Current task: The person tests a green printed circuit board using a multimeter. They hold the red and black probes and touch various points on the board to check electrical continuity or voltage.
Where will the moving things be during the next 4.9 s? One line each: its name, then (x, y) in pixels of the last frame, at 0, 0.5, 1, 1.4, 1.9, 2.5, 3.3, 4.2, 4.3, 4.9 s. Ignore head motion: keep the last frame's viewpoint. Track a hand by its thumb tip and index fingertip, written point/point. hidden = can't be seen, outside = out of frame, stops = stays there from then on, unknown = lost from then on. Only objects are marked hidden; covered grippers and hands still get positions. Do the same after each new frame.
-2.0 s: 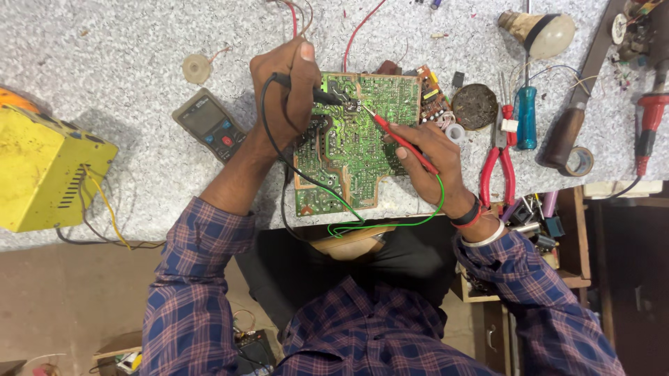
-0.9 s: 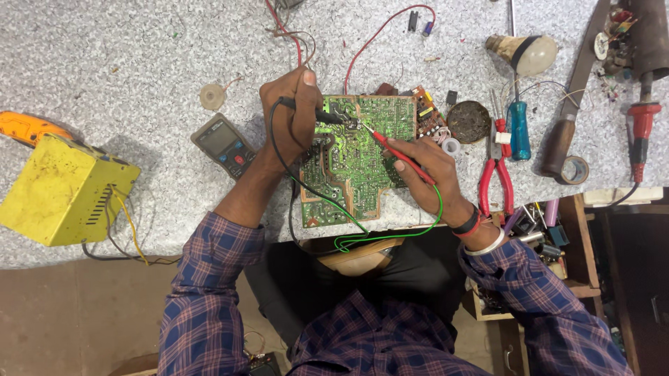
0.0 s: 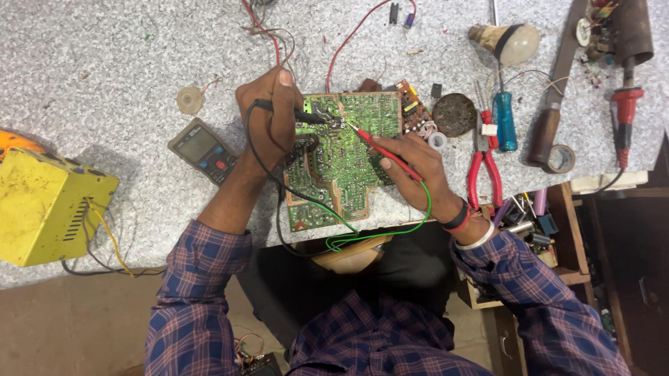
red multimeter probe: (388, 154) (426, 133) (451, 104) (462, 76) (491, 75) (453, 108) (443, 98) (433, 107) (431, 108) (414, 118)
black multimeter probe: (302, 116) (320, 78) (349, 38) outside outside (324, 35) (314, 26) (330, 50) (328, 53) (325, 58)
left hand: (283, 74)/(293, 105) (297, 16)/(306, 67) outside/(331, 20) outside outside outside/(308, 25) outside/(302, 4) outside/(317, 34) outside/(316, 37) outside/(315, 42)
right hand: (385, 160)/(377, 139) (415, 143)/(410, 113) (441, 113)/(435, 83) (450, 86)/(444, 51) (475, 90)/(469, 42) (441, 117)/(434, 85) (437, 106)/(432, 72) (425, 115)/(420, 89) (423, 117)/(419, 90) (409, 128)/(405, 103)

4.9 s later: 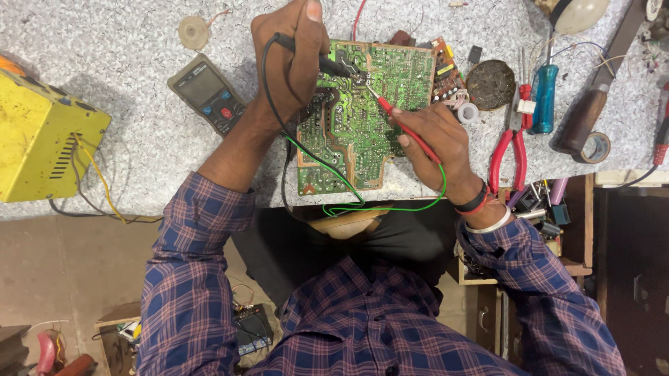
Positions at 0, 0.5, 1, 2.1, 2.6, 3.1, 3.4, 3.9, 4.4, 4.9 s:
red multimeter probe: (406, 127) (410, 125) (407, 124) (416, 118) (409, 117) stops
right hand: (400, 135)/(399, 112) (403, 131)/(400, 107) (400, 129)/(397, 107) (410, 123)/(409, 100) (405, 123)/(404, 98) (404, 122)/(403, 96) (402, 123)/(401, 96) (401, 124)/(401, 99) (400, 125)/(400, 102) (402, 122)/(402, 97)

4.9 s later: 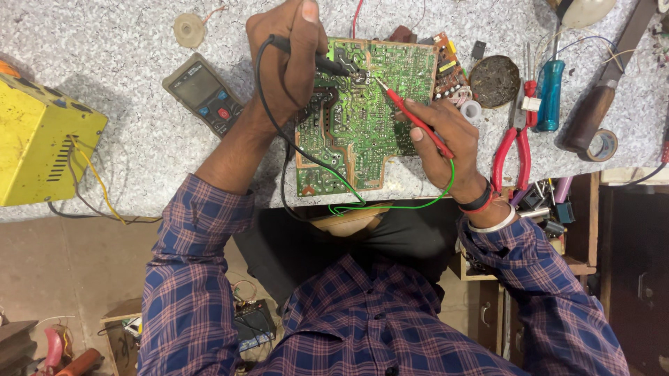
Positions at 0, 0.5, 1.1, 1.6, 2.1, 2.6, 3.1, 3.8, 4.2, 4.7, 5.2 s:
red multimeter probe: (417, 120) (414, 116) (405, 118) (401, 121) (390, 128) (407, 128) (414, 129) (415, 129) (422, 122) (424, 124) (421, 130)
black multimeter probe: (321, 63) (321, 61) (317, 68) (311, 69) (297, 75) (312, 73) (320, 73) (321, 74) (327, 61) stops
left hand: (307, 5)/(312, 45) (305, 5)/(313, 44) (303, 17)/(310, 53) (296, 18)/(303, 56) (284, 26)/(293, 65) (297, 17)/(306, 60) (304, 22)/(312, 61) (309, 20)/(315, 61) (313, 1)/(317, 42) stops
right hand: (410, 128)/(410, 101) (410, 125)/(408, 96) (400, 127)/(398, 100) (396, 129)/(393, 101) (385, 137)/(382, 109) (402, 137)/(400, 108) (406, 136)/(405, 108) (410, 137)/(408, 108) (416, 129)/(415, 101) (414, 131)/(412, 103) (412, 135)/(409, 112)

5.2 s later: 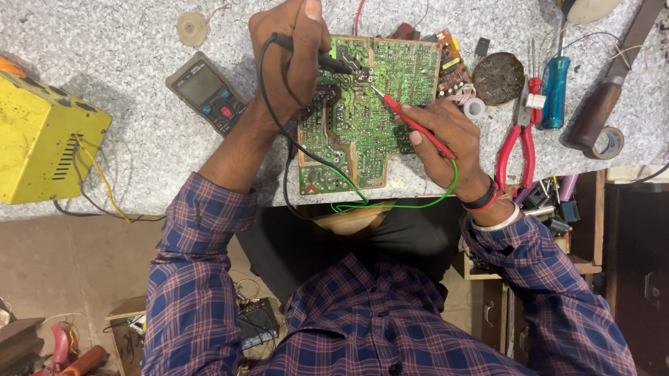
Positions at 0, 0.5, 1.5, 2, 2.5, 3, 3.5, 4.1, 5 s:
red multimeter probe: (417, 125) (410, 129) (411, 126) (418, 124) (418, 118) (421, 110) (429, 107) (426, 109) (424, 108)
black multimeter probe: (324, 61) (321, 64) (317, 66) (317, 66) (316, 62) (315, 47) (320, 38) stops
left hand: (310, 5)/(315, 44) (308, 11)/(313, 47) (303, 15)/(310, 51) (301, 15)/(309, 48) (302, 10)/(307, 46) outside/(306, 32) outside/(313, 20) outside/(309, 26) outside/(312, 27)
right hand: (409, 131)/(406, 108) (403, 136)/(401, 114) (401, 131)/(399, 109) (409, 126)/(410, 107) (409, 122)/(408, 103) (415, 113)/(413, 91) (423, 109)/(419, 85) (420, 113)/(416, 89) (418, 111)/(415, 88)

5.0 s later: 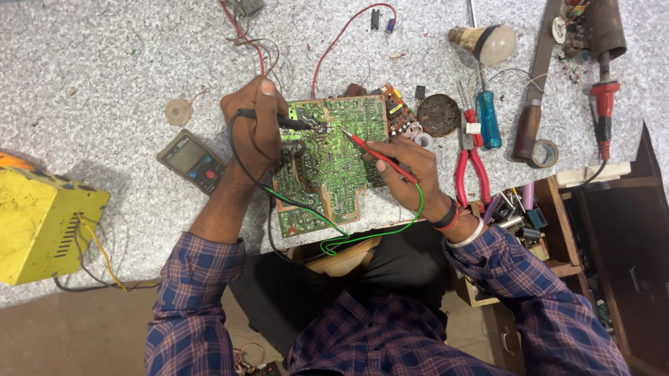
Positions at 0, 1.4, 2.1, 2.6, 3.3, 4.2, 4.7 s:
red multimeter probe: (382, 158) (382, 157) (383, 157) (385, 153) (387, 150) (383, 145) (383, 144)
black multimeter probe: (284, 122) (285, 122) (290, 120) (291, 116) (292, 113) (286, 106) (284, 106)
left hand: (266, 83)/(279, 112) (267, 83)/(280, 113) (271, 81)/(283, 111) (273, 76)/(283, 105) (273, 71)/(285, 102) (265, 63)/(277, 95) (264, 65)/(277, 96)
right hand: (377, 161)/(371, 143) (377, 164)/(370, 145) (380, 161)/(372, 144) (380, 157)/(373, 140) (382, 156)/(375, 136) (378, 148)/(370, 130) (378, 149)/(370, 130)

